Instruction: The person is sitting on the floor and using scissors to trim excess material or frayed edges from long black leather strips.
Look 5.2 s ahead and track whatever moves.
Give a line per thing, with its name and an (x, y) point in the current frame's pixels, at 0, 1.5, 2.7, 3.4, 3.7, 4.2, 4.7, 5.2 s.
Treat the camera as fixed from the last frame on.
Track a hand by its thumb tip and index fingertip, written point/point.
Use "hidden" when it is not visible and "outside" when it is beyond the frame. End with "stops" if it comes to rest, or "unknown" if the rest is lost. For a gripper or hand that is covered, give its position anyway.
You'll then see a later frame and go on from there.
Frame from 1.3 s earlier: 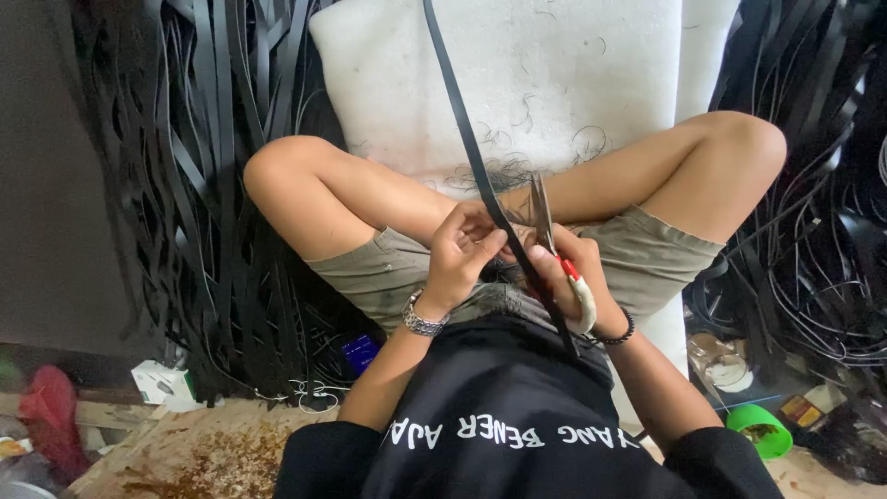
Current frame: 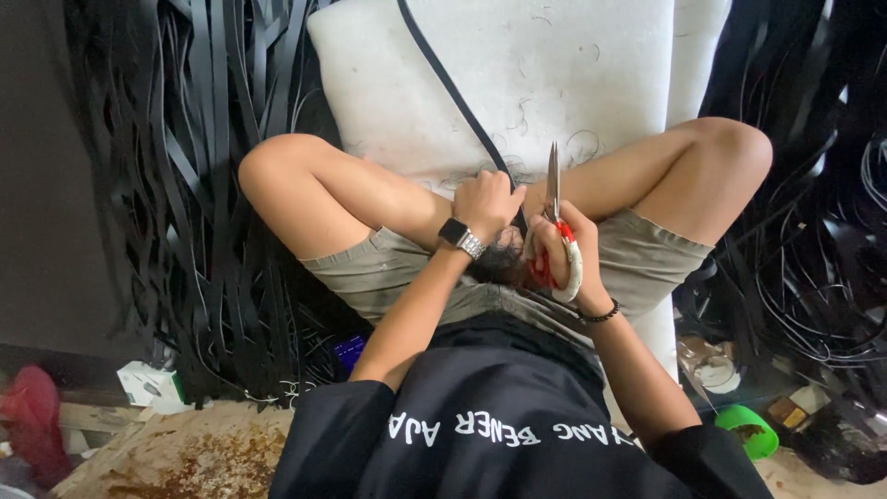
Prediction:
red and white handled scissors: (559, 225) (536, 263) (554, 248) (539, 257) (533, 256) (534, 253) (550, 263) (539, 261)
long black leather strip: (485, 143) (481, 185) (484, 181) (473, 176) (474, 177) (473, 173) (478, 179) (479, 183)
left hand: (523, 190)/(499, 202) (488, 211)/(464, 167) (505, 230)/(483, 186) (483, 198)/(466, 159) (493, 208)/(477, 169) (502, 221)/(482, 180) (484, 204)/(472, 165) (494, 214)/(474, 175)
right hand: (536, 216)/(532, 230) (522, 260)/(531, 245) (535, 236)/(531, 249) (522, 258)/(530, 237) (527, 256)/(541, 251) (522, 255)/(539, 250) (518, 261)/(535, 270) (528, 266)/(535, 249)

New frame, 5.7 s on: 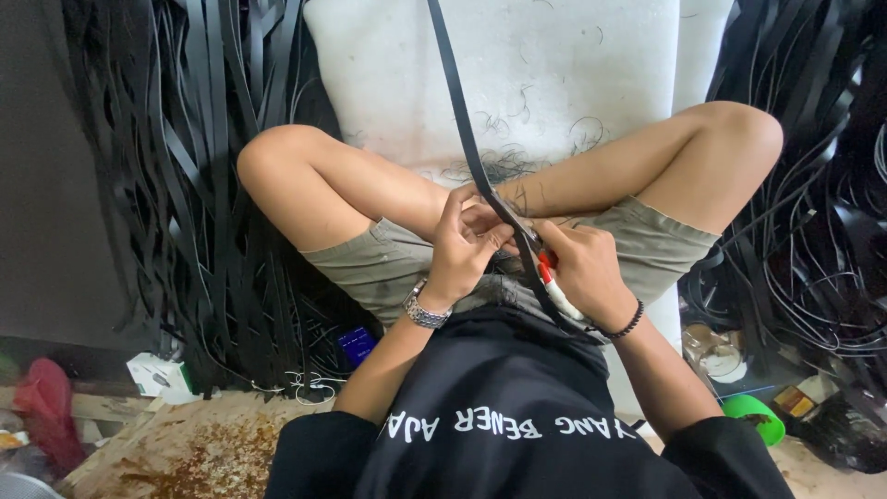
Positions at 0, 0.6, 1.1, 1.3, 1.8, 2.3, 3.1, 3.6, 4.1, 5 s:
left hand: (508, 227)/(488, 187) (502, 222)/(494, 188) (485, 199)/(465, 166) (496, 211)/(479, 182) (505, 224)/(489, 193) (502, 219)/(498, 190) (497, 211)/(480, 179) (506, 225)/(491, 196) (490, 203)/(481, 170) (491, 204)/(471, 168)
right hand: (529, 258)/(543, 247) (519, 259)/(535, 266) (530, 269)/(540, 260) (529, 262)/(541, 253) (528, 260)/(552, 264) (524, 258)/(543, 270) (524, 260)/(543, 255) (525, 256)/(546, 255) (524, 261)/(545, 273) (521, 257)/(535, 250)

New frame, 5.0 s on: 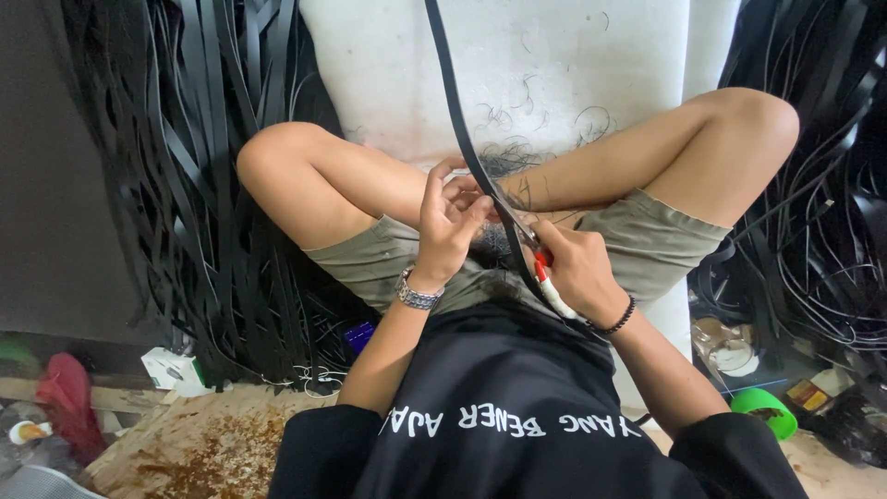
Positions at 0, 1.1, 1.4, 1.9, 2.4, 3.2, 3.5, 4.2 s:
red and white handled scissors: (535, 254) (536, 253) (559, 245) (561, 250) (548, 259) (537, 251) (536, 249) (551, 255)
long black leather strip: (484, 183) (480, 185) (486, 188) (482, 194) (473, 195) (484, 196) (486, 196) (504, 204)
left hand: (489, 198)/(468, 161) (497, 216)/(484, 182) (499, 219)/(487, 182) (473, 188)/(463, 157) (468, 191)/(451, 165) (498, 211)/(480, 173) (504, 217)/(487, 178) (502, 218)/(494, 184)
right hand: (521, 251)/(535, 243) (522, 257)/(545, 253) (534, 235)/(540, 262) (531, 241)/(534, 250) (534, 258)/(538, 237) (522, 248)/(545, 245) (525, 240)/(535, 234) (524, 252)/(543, 258)

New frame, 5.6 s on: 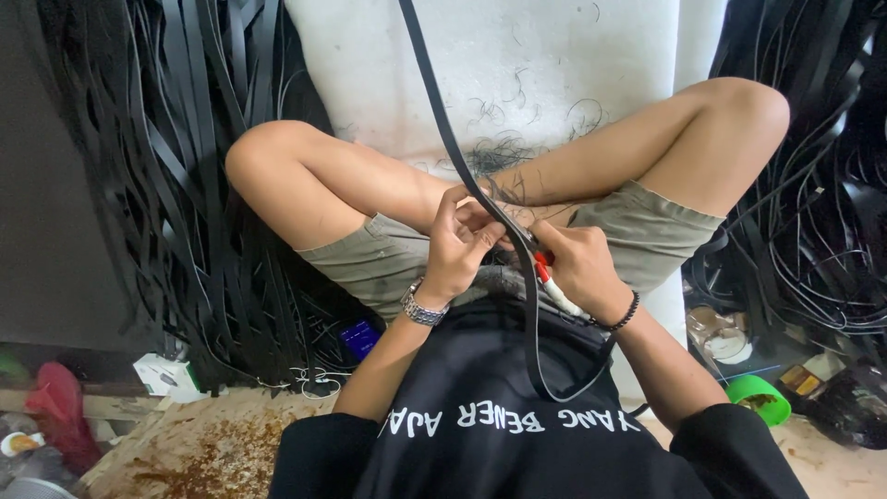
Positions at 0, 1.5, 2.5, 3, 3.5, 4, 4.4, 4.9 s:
red and white handled scissors: (536, 255) (568, 291) (631, 347) (592, 361) (573, 362) (566, 361) (558, 358) (558, 354)
long black leather strip: (493, 211) (528, 264) (542, 329) (540, 325) (542, 337) (529, 323) stops
left hand: (502, 223)/(485, 190) (528, 283)/(516, 247) (522, 311)/(507, 285) (525, 309)/(505, 286) (529, 326)/(514, 295) (526, 322)/(513, 292) (531, 326)/(517, 295) (538, 333)/(528, 299)
right hand: (519, 257)/(550, 254) (537, 302)/(544, 278) (602, 343)/(609, 326) (578, 358)/(583, 337) (567, 348)/(573, 341) (554, 352)/(568, 350) stops

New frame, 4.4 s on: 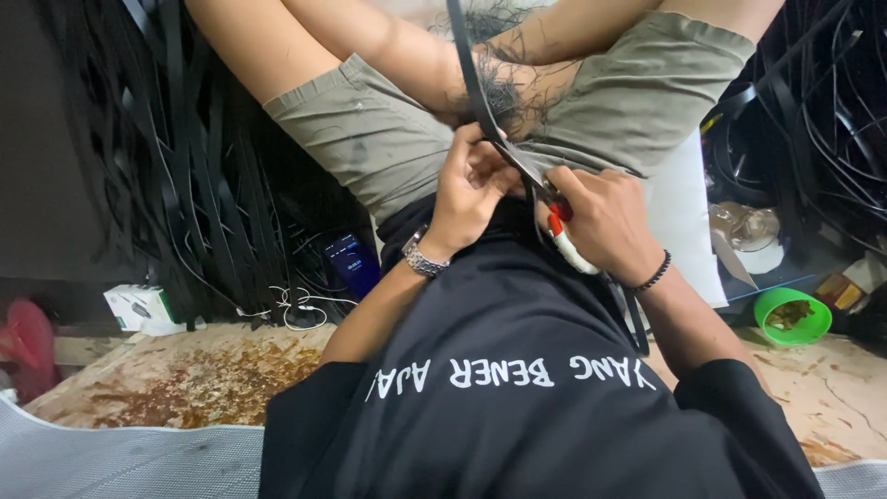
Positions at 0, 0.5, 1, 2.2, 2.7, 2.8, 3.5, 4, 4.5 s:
long black leather strip: (516, 164) (517, 162) (509, 159) (509, 160) (520, 163) (520, 175) (503, 149) (507, 154) (517, 155)
left hand: (517, 169)/(500, 133) (525, 172)/(512, 130) (491, 141)/(463, 99) (510, 165)/(482, 115) (522, 174)/(500, 117) (499, 150)/(482, 102) (500, 149)/(471, 105) (515, 162)/(491, 111) (527, 168)/(507, 118)
right hand: (537, 203)/(555, 188) (540, 202)/(554, 194) (533, 206)/(555, 197) (537, 199)/(550, 187) (534, 196)/(542, 194) (535, 201)/(544, 204) (542, 193)/(558, 189) (541, 193)/(555, 190) (543, 187)/(552, 181)

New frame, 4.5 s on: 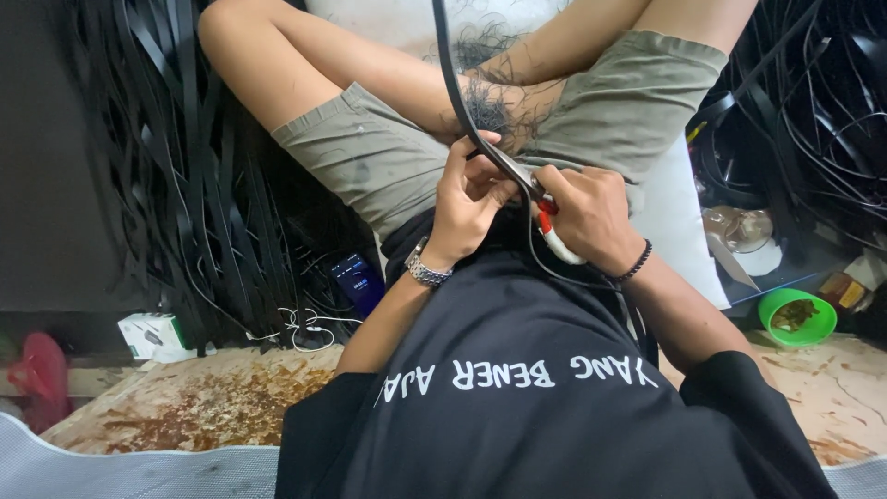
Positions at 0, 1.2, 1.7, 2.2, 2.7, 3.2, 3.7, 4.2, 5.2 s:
long black leather strip: (507, 169) (490, 163) (496, 170) (504, 172) (506, 190) (504, 188) (508, 190) (518, 199) (522, 210)
left hand: (518, 181)/(496, 135) (493, 167)/(458, 117) (500, 172)/(469, 121) (512, 182)/(488, 130) (466, 146)/(439, 95) (471, 157)/(441, 115) (491, 170)/(465, 122) (505, 181)/(483, 124) (486, 165)/(462, 125)
right hand: (535, 198)/(543, 192) (531, 202)/(538, 196) (532, 201)/(547, 199) (542, 194)/(543, 188) (533, 213)/(548, 210) (532, 212)/(541, 204) (537, 203)/(540, 196) stops

